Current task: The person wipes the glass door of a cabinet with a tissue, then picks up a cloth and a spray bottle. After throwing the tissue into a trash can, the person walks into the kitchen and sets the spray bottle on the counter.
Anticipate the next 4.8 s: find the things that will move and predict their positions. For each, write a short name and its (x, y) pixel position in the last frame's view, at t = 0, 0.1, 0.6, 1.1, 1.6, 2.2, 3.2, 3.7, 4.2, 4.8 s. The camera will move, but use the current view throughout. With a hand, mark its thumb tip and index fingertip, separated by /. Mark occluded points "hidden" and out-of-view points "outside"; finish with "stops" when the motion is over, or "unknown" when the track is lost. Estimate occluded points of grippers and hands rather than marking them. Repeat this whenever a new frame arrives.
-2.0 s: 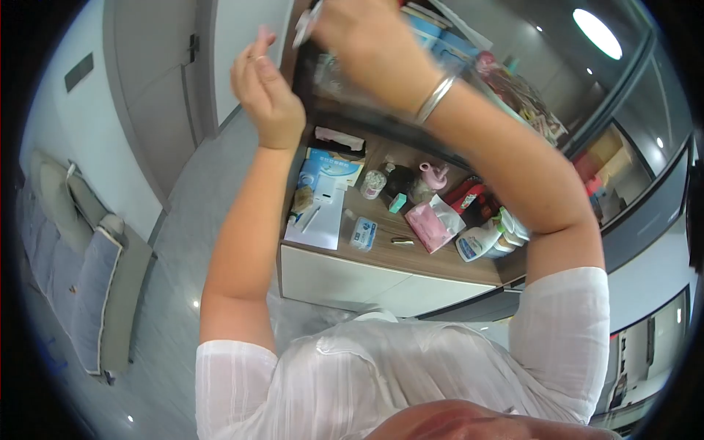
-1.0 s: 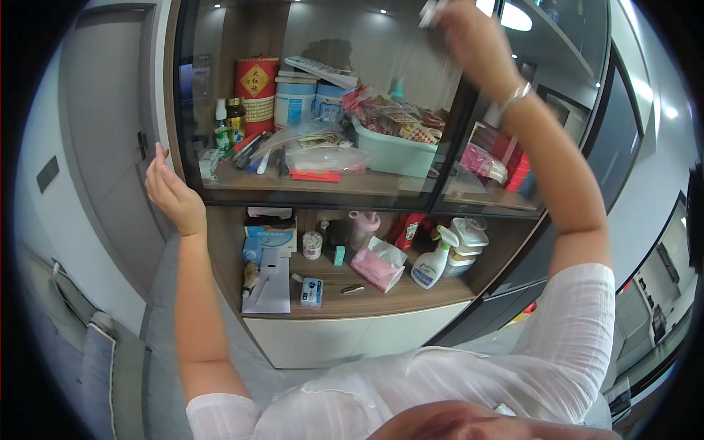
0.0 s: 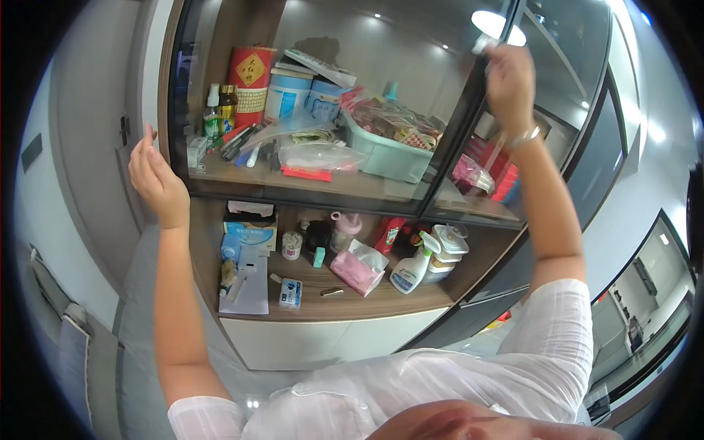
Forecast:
crumpled white tissue: (483, 45) (508, 0) (484, 15) (471, 24) (467, 16) (471, 12) (355, 147) (497, 1) (387, 87) (334, 65)
right hand: (493, 58)/(490, 52) (512, 14)/(510, 9) (488, 13)/(488, 12) (479, 15)/(477, 14) (474, 25)/(475, 22) (472, 15)/(470, 11) (387, 142)/(367, 139) (499, 13)/(501, 13) (402, 95)/(392, 89) (351, 58)/(352, 56)

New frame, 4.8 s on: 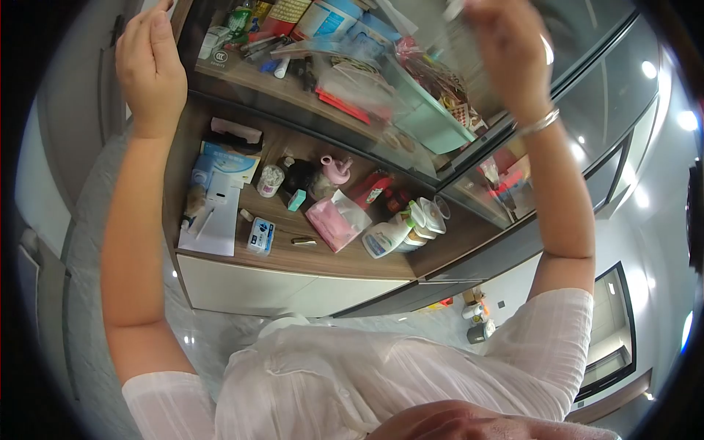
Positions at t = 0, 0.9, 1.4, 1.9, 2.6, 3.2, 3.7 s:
crumpled white tissue: (454, 10) (473, 9) (476, 15) (468, 31) (479, 11) outside (415, 30)
left hand: (160, 14)/outside (161, 14)/outside (160, 15)/outside (151, 16)/(163, 2) stops
right hand: (476, 15)/(481, 14) (491, 7)/(493, 11) (487, 17)/(490, 18) (469, 32)/(477, 33) (483, 14)/(486, 12) (494, 4)/(496, 5) (435, 55)/(425, 49)

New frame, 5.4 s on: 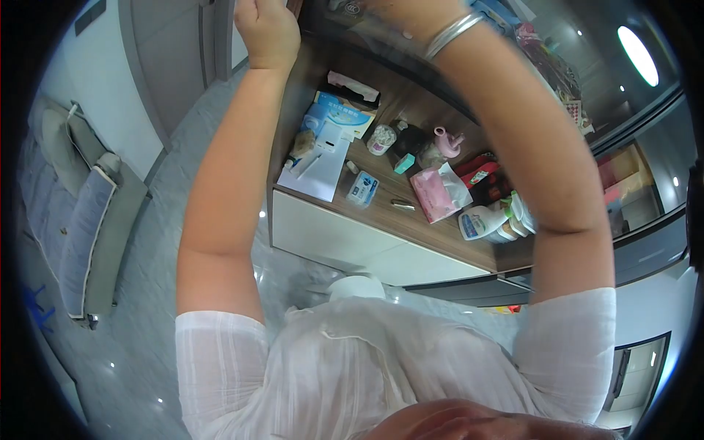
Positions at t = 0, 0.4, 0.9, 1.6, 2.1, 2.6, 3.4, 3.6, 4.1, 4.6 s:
crumpled white tissue: hidden (330, 45) (541, 161) (483, 265) (466, 325) (459, 335) (385, 420) (373, 430) outside outside

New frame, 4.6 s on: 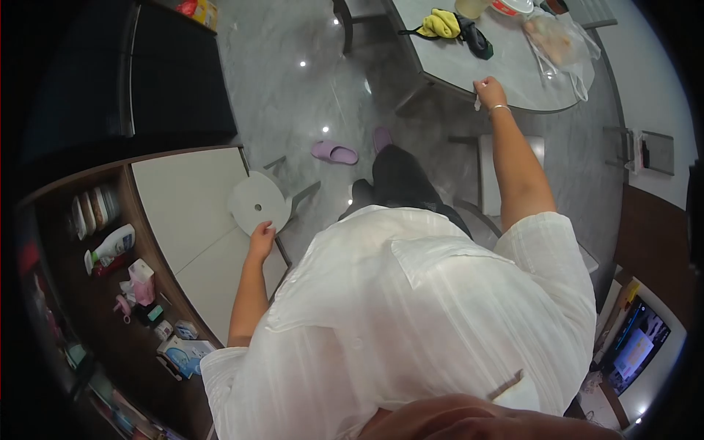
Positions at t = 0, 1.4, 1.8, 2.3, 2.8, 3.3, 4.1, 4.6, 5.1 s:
crumpled white tissue: (479, 100) (473, 29) (439, 23) (420, 7) (433, 36) hidden hidden hidden hidden
yellow and gray cloth: (440, 24) (442, 22) (413, 25) outside (411, 18) (412, 20) (415, 13) outside (397, 4)
left hand: (274, 228)/(270, 222) (330, 152)/(322, 147) (347, 191)/(339, 187) (342, 229)/(336, 227) (317, 251)/(311, 249) (298, 279)/(293, 278) (191, 225)/(192, 225) (94, 234)/(102, 261) (97, 248)/(101, 260)
right hand: (474, 82)/(481, 85) (462, 21)/(462, 15) (432, 20)/(430, 13) outside (415, 22)/(426, 15) (410, 24)/(419, 10) (411, 14)/(415, 3) outside (395, 6)/outside

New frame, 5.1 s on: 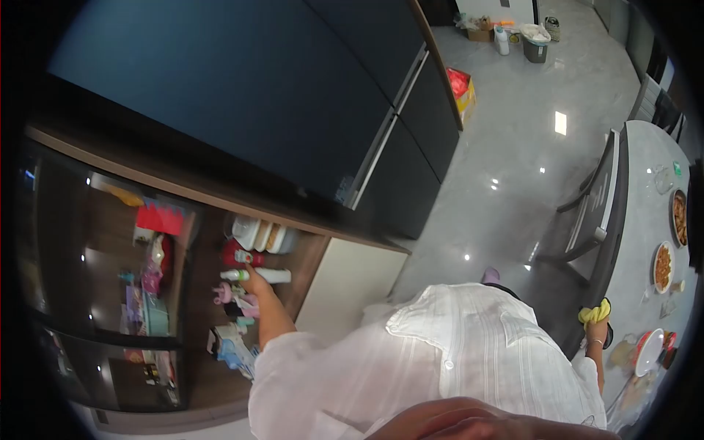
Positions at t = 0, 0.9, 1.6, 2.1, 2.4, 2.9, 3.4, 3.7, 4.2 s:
crumpled white tissue: hidden (538, 144) (544, 105) (518, 81) (522, 70) (498, 66) (502, 83) (506, 79) (509, 54)
yellow and gray cloth: (595, 312) (524, 102) (528, 79) (502, 64) (506, 55) (486, 57) (485, 58) (487, 52) (485, 26)
white spray bottle with green nozzle: (264, 276) (419, 169) (439, 75) (433, 59) (444, 83) (468, 85) (497, 62) (487, 58) (478, 30)
left hand: (246, 262)/(241, 269) (429, 166)/(425, 167) (450, 76)/(444, 77) (447, 56)/(437, 58) (456, 77)/(438, 81) (478, 81)/(476, 85) (505, 60)/(496, 57) (497, 57)/(487, 54) (488, 30)/(481, 28)
right hand: (591, 321)/(601, 313) (541, 109)/(531, 106) (535, 75)/(530, 71) (509, 61)/(500, 59) (511, 53)/(503, 53) (488, 50)/(484, 53) (491, 61)/(487, 65) (493, 53)/(490, 59) (496, 28)/(489, 33)

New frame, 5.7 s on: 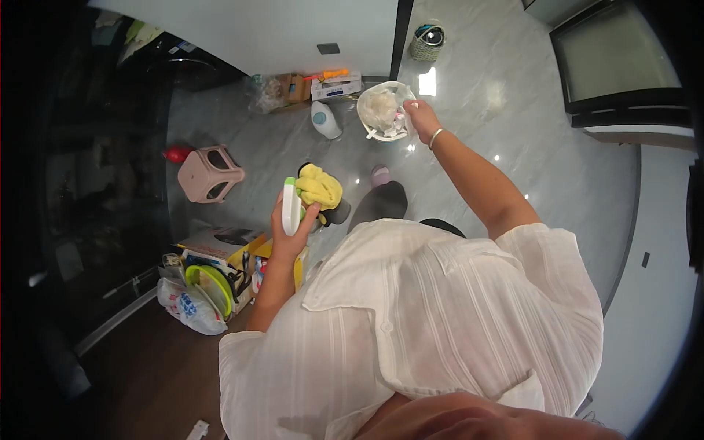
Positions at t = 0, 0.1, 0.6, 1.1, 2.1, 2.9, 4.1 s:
crumpled white tissue: (405, 104) (402, 101) (398, 129) stops
yellow and gray cloth: (320, 189) (324, 172) (418, 88) (550, 45) (421, 139) (405, 173) (416, 138)
white spray bottle with green nozzle: (292, 208) (295, 191) (394, 94) (538, 41) (419, 156) (407, 185) (421, 151)
left hand: (316, 209)/(308, 198) (320, 190)/(312, 178) (416, 100)/(410, 90) (551, 53)/(545, 42) (430, 148)/(422, 142) (413, 178)/(406, 174) (429, 146)/(420, 138)
right hand: (403, 103)/(403, 104) (401, 98)/(408, 97) (464, 138)/(464, 137) (561, 89)/(555, 87) (464, 135)/(460, 134) (411, 153)/(406, 150) (431, 93)/(429, 95)

